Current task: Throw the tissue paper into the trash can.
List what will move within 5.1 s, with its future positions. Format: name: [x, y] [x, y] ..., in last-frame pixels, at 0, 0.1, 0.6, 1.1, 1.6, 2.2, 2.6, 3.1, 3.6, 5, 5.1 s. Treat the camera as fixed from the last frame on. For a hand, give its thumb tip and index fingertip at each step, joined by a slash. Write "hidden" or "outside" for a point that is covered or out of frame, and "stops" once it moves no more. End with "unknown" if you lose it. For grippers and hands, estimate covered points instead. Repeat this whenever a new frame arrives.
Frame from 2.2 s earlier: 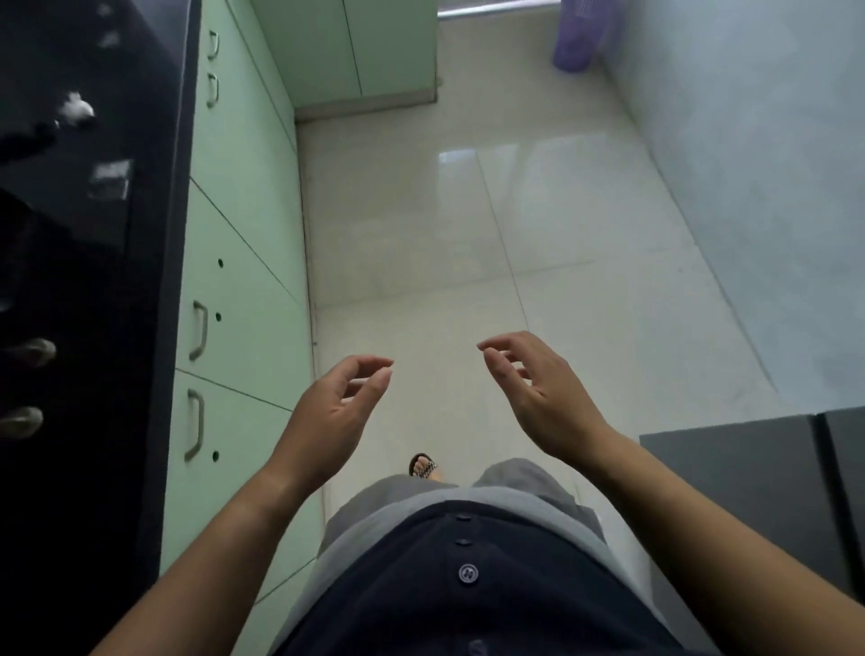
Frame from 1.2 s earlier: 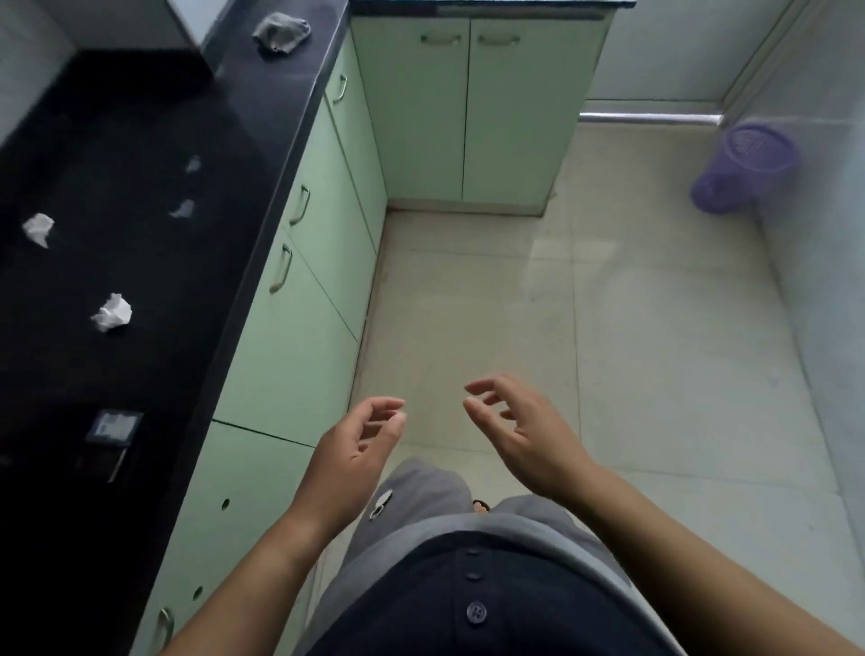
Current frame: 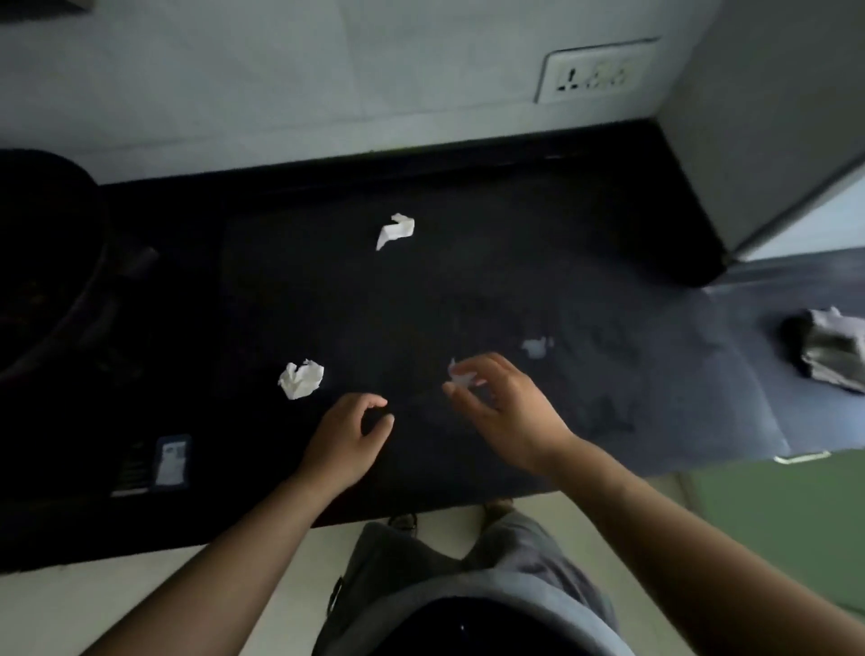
small twisted white tissue: [396, 231] [396, 231] [396, 233] [407, 274] [328, 347] [290, 382] [336, 401] [500, 575] outside hidden hidden
crumpled white tissue ball: [301, 379] [301, 379] [301, 379] [301, 379] [301, 379] [370, 451] [425, 509] [506, 596] outside hidden hidden
left hand: [388, 420]/[385, 406] [396, 388]/[385, 369] [401, 336]/[381, 315] [399, 332]/[381, 313] [280, 388]/[267, 361] [266, 420]/[263, 389] [265, 422]/[266, 393] [419, 558]/[431, 515] outside unknown
right hand: [445, 384]/[448, 369] [449, 336]/[451, 324] [401, 229]/[389, 209] [422, 260]/[414, 264] [322, 335]/[308, 325] [274, 395]/[279, 374] [308, 383]/[321, 383] [479, 587]/[482, 596] outside unknown

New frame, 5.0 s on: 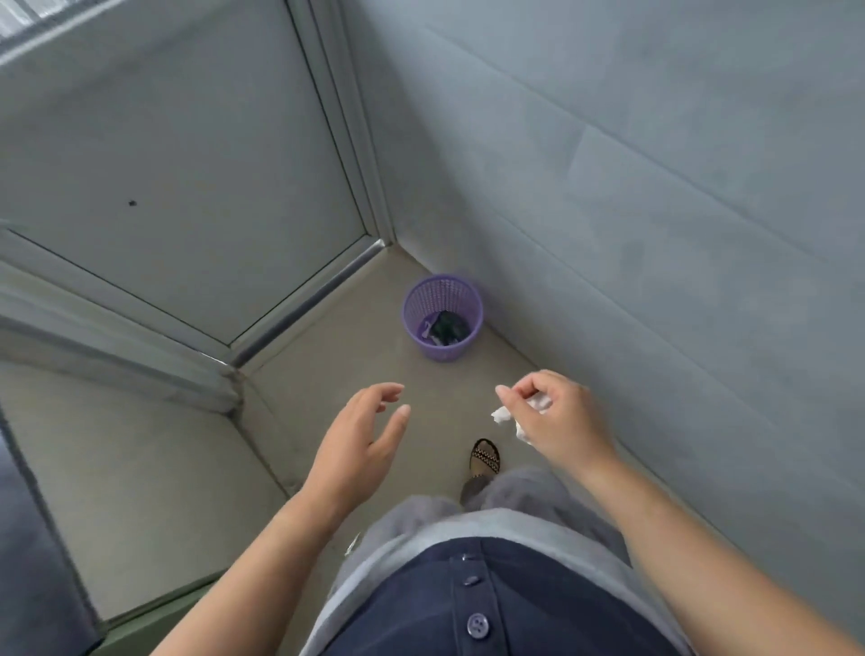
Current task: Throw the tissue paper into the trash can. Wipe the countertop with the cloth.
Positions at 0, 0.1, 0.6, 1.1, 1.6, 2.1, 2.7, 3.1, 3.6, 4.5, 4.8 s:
small twisted white tissue: [503, 414] [498, 377] [460, 286] [445, 319] [431, 330] [431, 330] [431, 330] [431, 330] [431, 330] hidden hidden
crumpled white tissue ball: [534, 410] [528, 368] [483, 278] [458, 317] [430, 340] [430, 340] [430, 340] [430, 340] [430, 340] hidden hidden
left hand: [406, 407]/[404, 388] [400, 345]/[400, 332] [381, 245]/[380, 243] [402, 287]/[400, 280] [407, 301]/[405, 290] [399, 241]/[401, 245] [326, 150]/[341, 151] [305, 214]/[315, 211] [345, 525]/[339, 512] outside unknown
right hand: [502, 390]/[516, 410] [495, 341]/[509, 357] [448, 230]/[455, 242] [436, 287]/[443, 290] [424, 311]/[432, 308] [424, 251]/[425, 257] [389, 147]/[387, 156] [382, 179]/[372, 191] [361, 416]/[356, 424] outside outside

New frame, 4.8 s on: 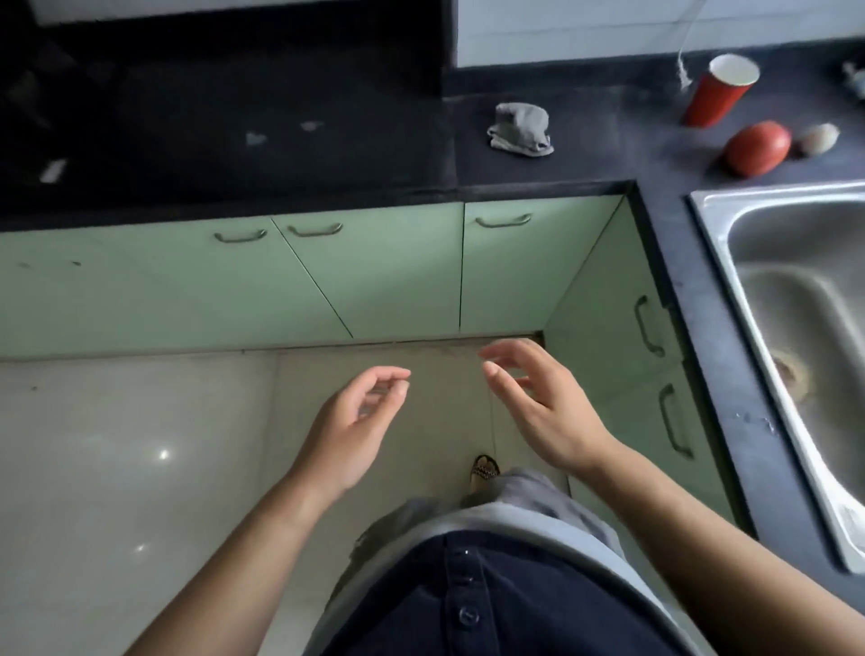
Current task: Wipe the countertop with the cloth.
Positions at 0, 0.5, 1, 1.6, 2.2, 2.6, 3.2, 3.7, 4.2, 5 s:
grey cleaning cloth: [520, 129] [520, 129] [515, 118] [508, 149] [391, 138] [342, 128] [310, 141] [308, 136] [293, 132] [267, 154]
left hand: [407, 387]/[415, 379] [376, 201]/[382, 200] [399, 150]/[397, 134] [410, 145]/[401, 137] [342, 130]/[345, 117] [237, 121]/[238, 107] [213, 152]/[209, 133] [209, 151]/[206, 132] [188, 168]/[183, 155] [159, 152]/[167, 142]
right hand: [486, 364]/[477, 358] [438, 170]/[438, 178] [485, 102]/[496, 103] [498, 135]/[504, 110] [376, 112]/[380, 93] [321, 106]/[329, 89] [285, 119]/[300, 109] [286, 115]/[297, 100] [277, 112]/[283, 99] [243, 131]/[251, 118]

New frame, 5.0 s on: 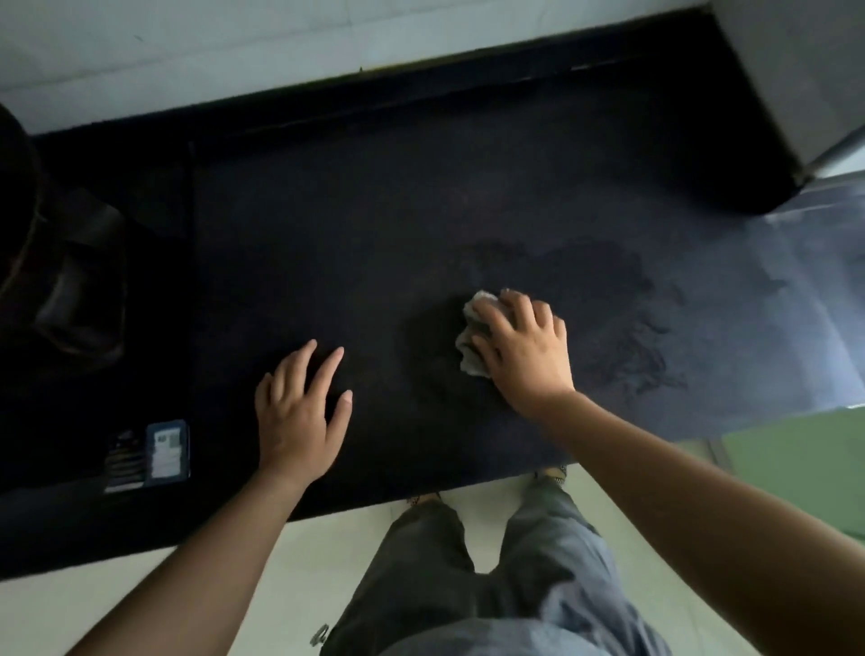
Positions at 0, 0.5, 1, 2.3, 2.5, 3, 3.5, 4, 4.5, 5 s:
grey cleaning cloth: [484, 333] [437, 327] [449, 276] [577, 303] [561, 352] [581, 335] [734, 523] outside outside outside
left hand: [346, 391]/[335, 354] [345, 391]/[337, 353] [345, 391]/[337, 354] [457, 444]/[417, 409] [468, 436]/[417, 405] [458, 442]/[419, 402] [530, 490]/[514, 434] outside/[863, 578] outside outside
right hand: [481, 334]/[482, 302] [433, 333]/[442, 298] [444, 278]/[458, 247] [576, 307]/[580, 272] [562, 366]/[550, 327] [577, 348]/[582, 311] [741, 498]/[748, 463] outside outside outside

